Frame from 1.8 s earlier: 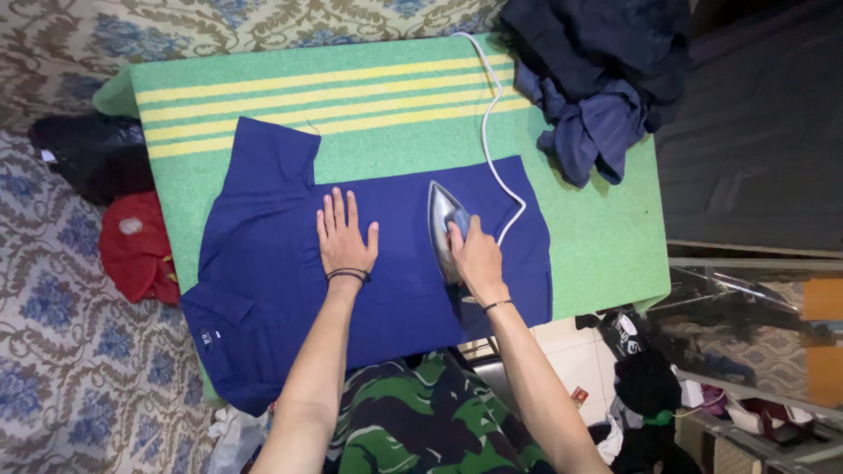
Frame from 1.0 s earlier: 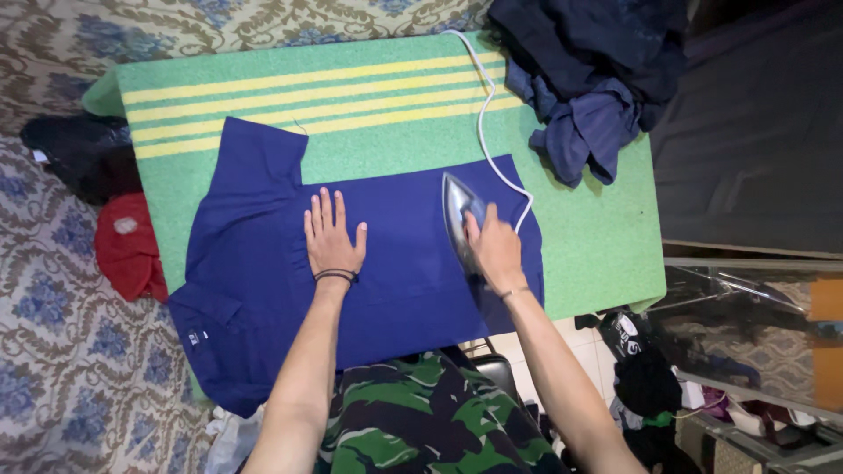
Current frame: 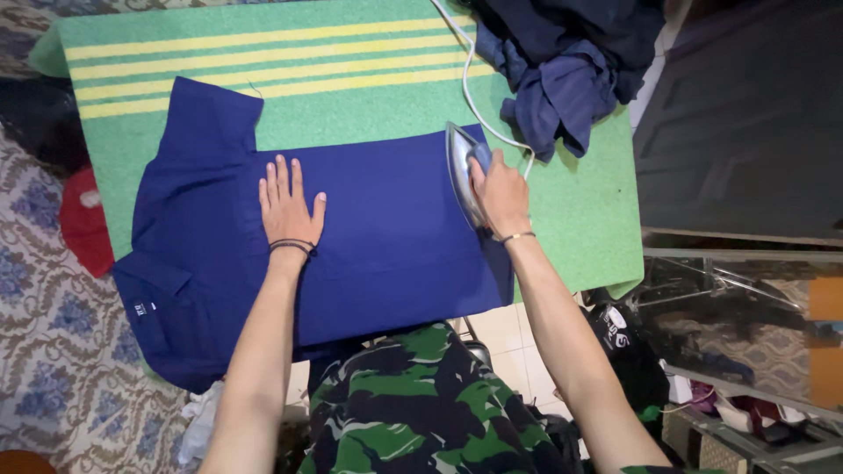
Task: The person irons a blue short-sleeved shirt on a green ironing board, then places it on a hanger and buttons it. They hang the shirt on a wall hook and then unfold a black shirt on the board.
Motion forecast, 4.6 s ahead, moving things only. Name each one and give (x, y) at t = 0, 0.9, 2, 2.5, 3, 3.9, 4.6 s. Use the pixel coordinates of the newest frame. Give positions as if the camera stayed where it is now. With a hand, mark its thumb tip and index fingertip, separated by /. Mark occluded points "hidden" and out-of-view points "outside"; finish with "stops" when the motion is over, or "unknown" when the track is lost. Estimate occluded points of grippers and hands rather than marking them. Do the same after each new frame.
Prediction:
blue and silver clothes iron: (469, 172) (490, 181) (485, 202) (460, 231) (443, 234) (492, 197) (441, 242)
left hand: (321, 197)/(292, 161) (374, 195)/(347, 162) (376, 204)/(355, 172) (345, 267)/(321, 238) (344, 269)/(319, 238) (343, 272)/(312, 244) (318, 297)/(287, 273)
right hand: (472, 162)/(494, 164) (493, 168)/(511, 175) (490, 207)/(503, 190) (456, 252)/(469, 225) (438, 253)/(452, 225) (490, 187)/(512, 184) (429, 261)/(456, 242)

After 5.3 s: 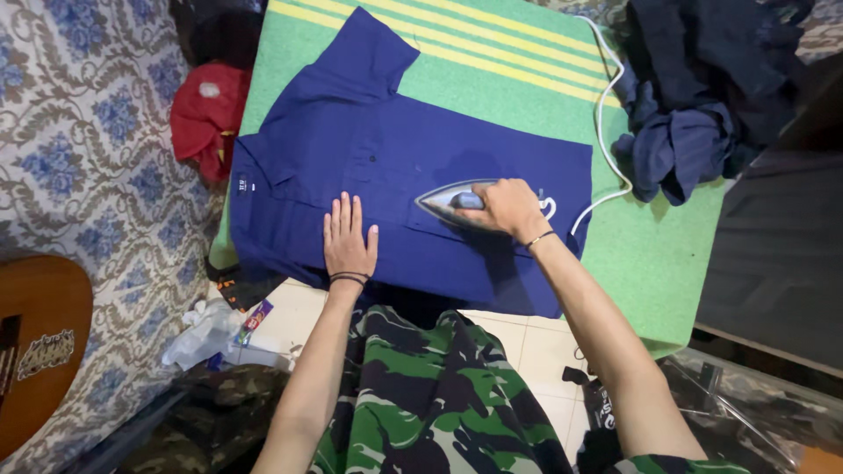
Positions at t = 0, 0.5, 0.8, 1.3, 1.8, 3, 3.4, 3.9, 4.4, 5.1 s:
blue and silver clothes iron: (466, 204) (462, 204) (468, 186) (474, 180) (480, 166) (451, 156) (488, 152) (567, 195) (564, 205) (558, 211)
left hand: (374, 227)/(352, 197) (363, 221)/(338, 193) (340, 211)/(317, 188) (356, 199)/(316, 183) (402, 187)/(385, 155) (394, 185)/(377, 155) (394, 186)/(378, 155) (395, 187)/(379, 156) stops
right hand: (457, 212)/(481, 201) (455, 217)/(472, 200) (459, 185)/(481, 178) (466, 173)/(487, 168) (473, 156)/(495, 159) (442, 150)/(467, 149) (483, 138)/(508, 151) (564, 188)/(584, 190) (559, 207)/(579, 203) (549, 223)/(572, 211)

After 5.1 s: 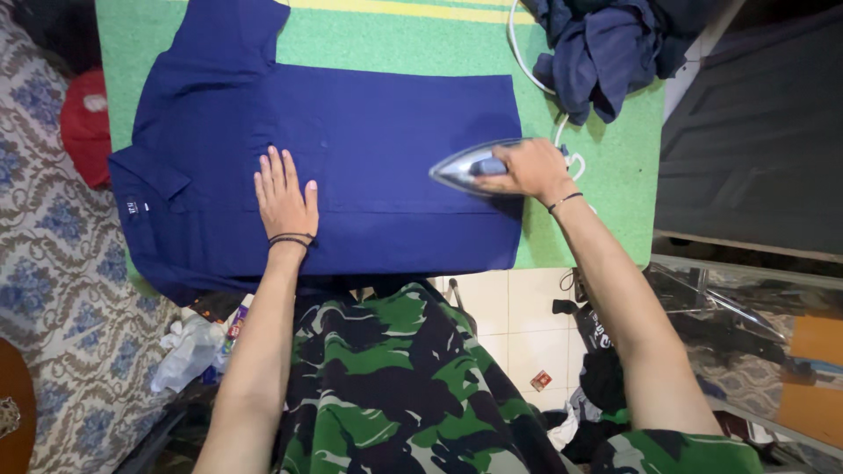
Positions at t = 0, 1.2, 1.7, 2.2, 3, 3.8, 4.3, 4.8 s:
blue and silver clothes iron: (483, 169) (444, 171) (416, 164) (373, 166) (323, 189) (255, 212) (220, 215) (247, 210)
left hand: (313, 184)/(283, 151) (309, 195)/(264, 165) (307, 197)/(261, 167) (273, 203)/(232, 179) (252, 206)/(208, 186) (244, 208)/(203, 187) (237, 211)/(203, 188) (237, 211)/(202, 188)
right hand: (475, 185)/(500, 165) (442, 188)/(464, 163) (418, 174)/(444, 156) (387, 167)/(413, 151) (354, 192)/(375, 167) (302, 213)/(332, 195) (272, 209)/(308, 196) (292, 205)/(325, 191)

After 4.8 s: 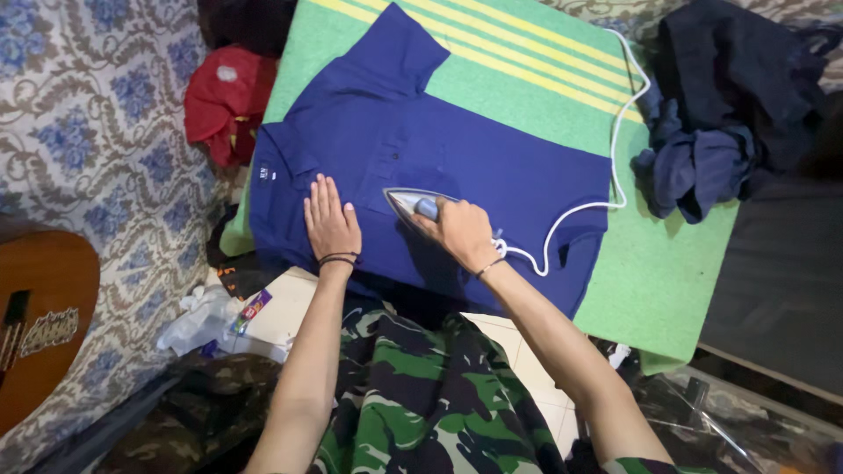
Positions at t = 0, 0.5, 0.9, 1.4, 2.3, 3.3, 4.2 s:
blue and silver clothes iron: (424, 211) (615, 224) (775, 287) (746, 284) (710, 306) (693, 288) (693, 288)
blue short-sleeved shirt: (425, 187) (425, 187) (425, 187) (425, 187) (425, 187) (440, 185) (361, 208)
left hand: (348, 206)/(327, 178) (369, 203)/(349, 174) (512, 230)/(524, 203) (612, 280)/(633, 265) (601, 281)/(616, 268) (299, 195)/(289, 181) (157, 204)/(154, 202)
right hand: (413, 215)/(440, 212) (614, 222)/(621, 225) (790, 297)/(771, 299) (732, 300)/(719, 299) (667, 308)/(686, 316) (298, 163)/(274, 127) (177, 139)/(164, 115)

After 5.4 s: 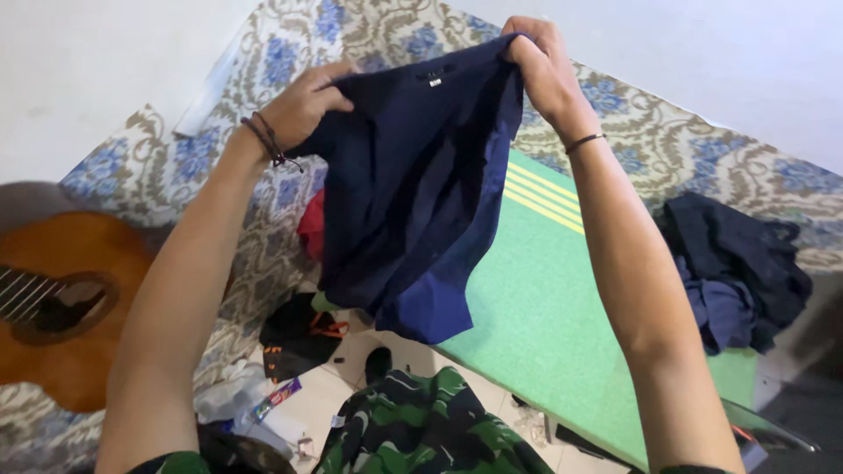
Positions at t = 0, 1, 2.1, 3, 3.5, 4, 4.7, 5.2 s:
blue short-sleeved shirt: (415, 198) (461, 221) (507, 219) (512, 236) (487, 285) (493, 265) (409, 215) (485, 239)
left hand: (340, 106)/(352, 90) (391, 125)/(413, 117) (413, 83)/(406, 87) (383, 132)/(389, 131) (283, 167)/(285, 166) (379, 131)/(383, 129) (301, 114)/(307, 108) (445, 155)/(442, 154)
right hand: (513, 48)/(513, 61) (610, 204)/(554, 158) (657, 183)/(675, 176) (671, 239)/(669, 240) (611, 311)/(617, 306) (650, 248)/(651, 254) (697, 349)/(700, 348) (590, 226)/(590, 234)

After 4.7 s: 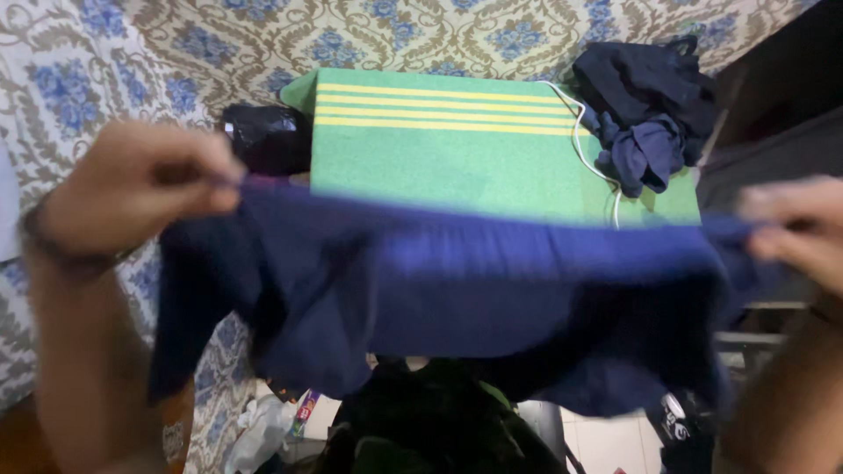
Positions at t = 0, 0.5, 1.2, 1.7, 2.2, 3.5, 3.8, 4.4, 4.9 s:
blue short-sleeved shirt: (448, 303) (463, 221) (462, 220) (465, 223) (463, 227) (461, 222) (469, 223) (461, 238) (470, 248)
left hand: (233, 203)/(235, 191) (386, 129)/(381, 129) (391, 118)/(384, 120) (352, 144)/(347, 147) (340, 141)/(332, 142) (361, 317)/(347, 305) (363, 339)/(357, 341) (376, 387)/(371, 388) (366, 377)/(357, 371)
right hand: (747, 255)/(747, 250) (560, 140)/(562, 147) (535, 137)/(543, 141) (579, 184)/(587, 178) (587, 183)/(593, 175) (553, 324)/(564, 325) (570, 337)/(569, 348) (564, 344)/(556, 351) (577, 354)/(564, 353)

